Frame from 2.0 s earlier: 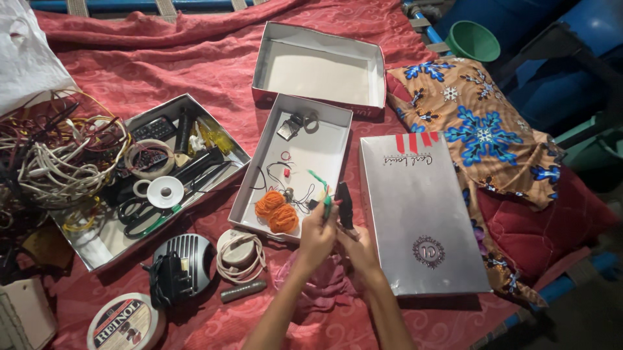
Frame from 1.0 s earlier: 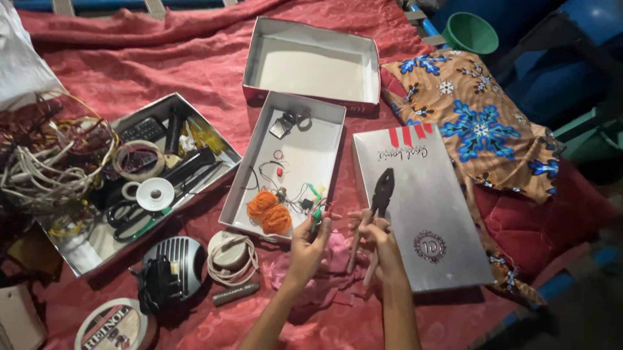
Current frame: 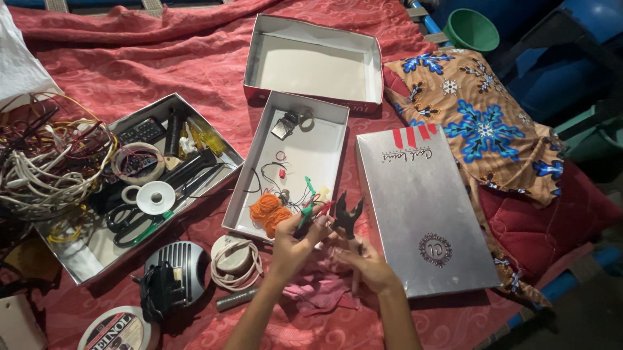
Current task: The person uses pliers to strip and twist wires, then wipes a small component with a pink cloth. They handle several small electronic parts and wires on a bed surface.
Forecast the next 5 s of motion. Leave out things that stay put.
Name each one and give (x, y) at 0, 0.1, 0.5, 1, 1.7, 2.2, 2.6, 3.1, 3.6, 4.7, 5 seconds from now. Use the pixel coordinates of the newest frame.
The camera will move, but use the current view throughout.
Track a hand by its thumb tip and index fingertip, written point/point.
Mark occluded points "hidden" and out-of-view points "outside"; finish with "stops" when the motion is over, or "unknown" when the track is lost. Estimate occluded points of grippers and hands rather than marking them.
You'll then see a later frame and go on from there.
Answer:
pliers with pinkish handles: (345, 231) (338, 234) (314, 214) (289, 209) (285, 214) (290, 214) (287, 215) (281, 212) (283, 213) (291, 207) (290, 203)
bunch of thin green, red and black wires: (307, 214) (302, 213) (272, 195) (253, 186) (249, 187) (250, 186) (257, 189) (254, 188) (249, 192) (245, 197) (234, 186)
left hand: (323, 220)/(325, 206) (318, 221)/(321, 206) (287, 205)/(291, 190) (268, 196)/(265, 187) (264, 198)/(261, 195) (268, 197)/(263, 195) (267, 195)/(263, 204) (261, 190)/(270, 198) (258, 194)/(265, 208) (250, 203)/(264, 209) (242, 189)/(250, 190)
right hand: (341, 253)/(334, 236) (333, 250)/(328, 243) (312, 235)/(308, 210) (292, 230)/(281, 213) (290, 235)/(282, 215) (283, 233)/(285, 230) (274, 231)/(276, 233) (271, 226)/(272, 237) (275, 235)/(272, 242) (291, 214)/(277, 217) (289, 207)/(280, 205)

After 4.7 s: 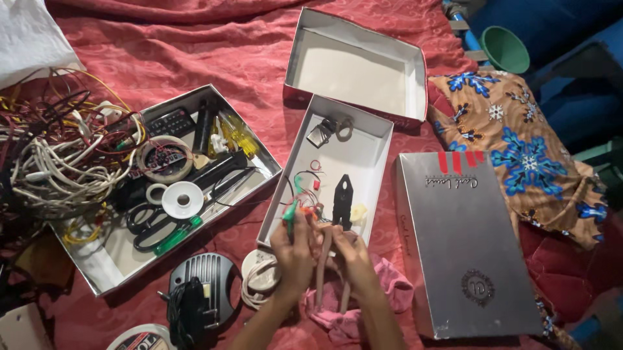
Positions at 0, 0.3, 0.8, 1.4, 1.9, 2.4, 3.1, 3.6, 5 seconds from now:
pliers with pinkish handles: (340, 226) (341, 223) (373, 243) (370, 309) (436, 311) (403, 245) (386, 252) stops
bunch of thin green, red and black wires: (293, 210) (278, 195) (291, 194) (349, 236) (340, 222) (340, 222) (320, 218) (324, 222) (294, 204)
left hand: (300, 218)/(312, 226) (287, 199)/(294, 201) (312, 207)/(309, 200) (350, 267)/(360, 250) (338, 227)/(348, 244) (342, 230)/(346, 243) (310, 207)/(328, 219) (325, 222)/(322, 240) (294, 204)/(313, 206)
right hand: (338, 232)/(320, 232) (340, 227)/(325, 221) (366, 254)/(357, 237) (375, 330)/(356, 309) (423, 321)/(417, 299) (409, 247)/(415, 245) (362, 231)/(359, 222) (349, 222)/(345, 214) (335, 195)/(335, 192)

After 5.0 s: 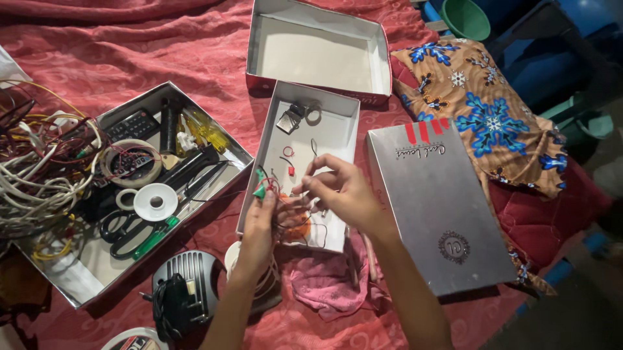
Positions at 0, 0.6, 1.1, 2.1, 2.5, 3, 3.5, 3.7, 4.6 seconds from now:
bunch of thin green, red and black wires: (267, 193) (253, 195) (242, 195) (266, 196) (248, 193) (274, 191) (275, 191) (271, 195) (264, 196)
left hand: (267, 194)/(287, 193) (242, 187)/(254, 202) (230, 186)/(242, 197) (267, 192)/(275, 204) (244, 183)/(277, 193) (269, 187)/(281, 198) (270, 192)/(278, 202) (269, 193)/(279, 196) (262, 191)/(266, 202)
right hand: (306, 179)/(306, 177) (453, 102)/(457, 106) (619, 86)/(620, 84) (284, 263)/(275, 253) (404, 136)/(395, 129) (405, 73)/(396, 55) (346, 139)/(328, 112) (297, 209)/(278, 197) (298, 268)/(286, 249)

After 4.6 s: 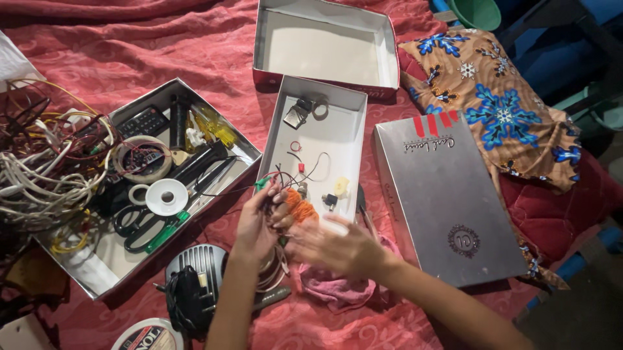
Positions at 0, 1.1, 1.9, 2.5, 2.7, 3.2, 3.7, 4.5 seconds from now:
bunch of thin green, red and black wires: (269, 188) (279, 189) (225, 187) (201, 191) (180, 195) (277, 198) (286, 204) (263, 206)
curved black wire piece: hidden hidden (277, 173) (284, 154) (255, 94) (309, 137) (307, 159) (305, 199)
left hand: (267, 182)/(271, 193) (277, 187)/(284, 205) (217, 185)/(230, 196) (193, 189)/(205, 200) (171, 191)/(186, 205) (290, 195)/(304, 213) (296, 199)/(311, 216) (261, 188)/(275, 206)
right hand: (302, 258)/(289, 239) (293, 172)/(294, 174) (305, 156)/(305, 153) (288, 158)/(276, 150) (330, 119)/(323, 120) (360, 148)/(351, 148) (391, 149)/(383, 143) (385, 182)/(375, 171)

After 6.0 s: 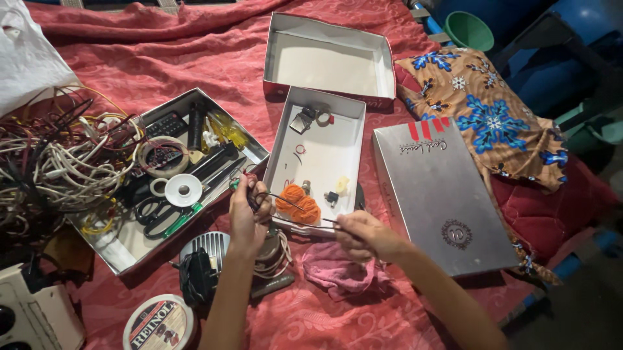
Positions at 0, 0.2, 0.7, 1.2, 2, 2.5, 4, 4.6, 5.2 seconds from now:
bunch of thin green, red and black wires: (247, 190) (251, 187) (290, 198) (280, 188) (315, 210) (315, 209) (317, 202) (325, 186) (317, 171)
curved black wire piece: (297, 222) (318, 169) hidden hidden hidden hidden hidden hidden hidden
left hand: (240, 175)/(252, 187) (247, 174)/(259, 187) (288, 189)/(307, 189) (289, 179)/(287, 203) (313, 218)/(296, 227) (296, 215)/(294, 213) (294, 216)/(291, 204) (304, 203)/(295, 210) (288, 162)/(294, 181)
right hand: (342, 219)/(354, 237) (379, 183)/(380, 203) (299, 212)/(305, 216) (329, 231)/(339, 203) (333, 220)/(320, 229) (344, 218)/(336, 227) (348, 208)/(348, 222) (358, 194)/(351, 202) (336, 190)/(332, 189)

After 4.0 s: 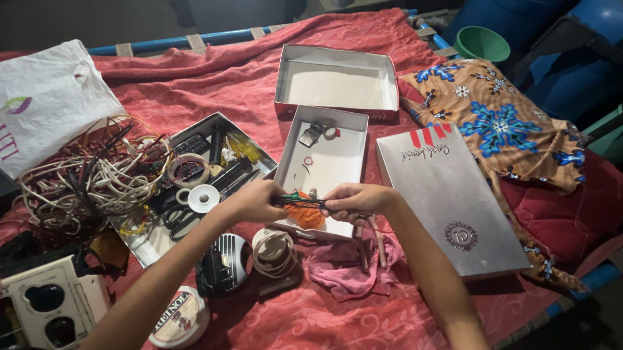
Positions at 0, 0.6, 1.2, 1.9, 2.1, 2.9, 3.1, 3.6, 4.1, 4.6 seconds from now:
bunch of thin green, red and black wires: (301, 201) (309, 187) (301, 174) (294, 197) (301, 195) (310, 223) (308, 228) (307, 227) (296, 211) (295, 211)
left hand: (281, 214)/(281, 205) (290, 202)/(285, 211) (273, 167)/(277, 182) (275, 160)/(295, 166) (277, 169)/(298, 168) (315, 211)/(311, 208) (313, 216)/(324, 223) (296, 200)/(309, 237) (286, 193)/(291, 214) (287, 196)/(294, 217)
right hand: (327, 204)/(329, 218) (337, 192)/(333, 201) (322, 192)/(319, 192) (298, 216)/(294, 223) (311, 215)/(310, 226) (308, 233)/(312, 240) (313, 224)/(317, 224) (312, 201)/(318, 207) (310, 207)/(300, 201) (306, 222)/(296, 212)

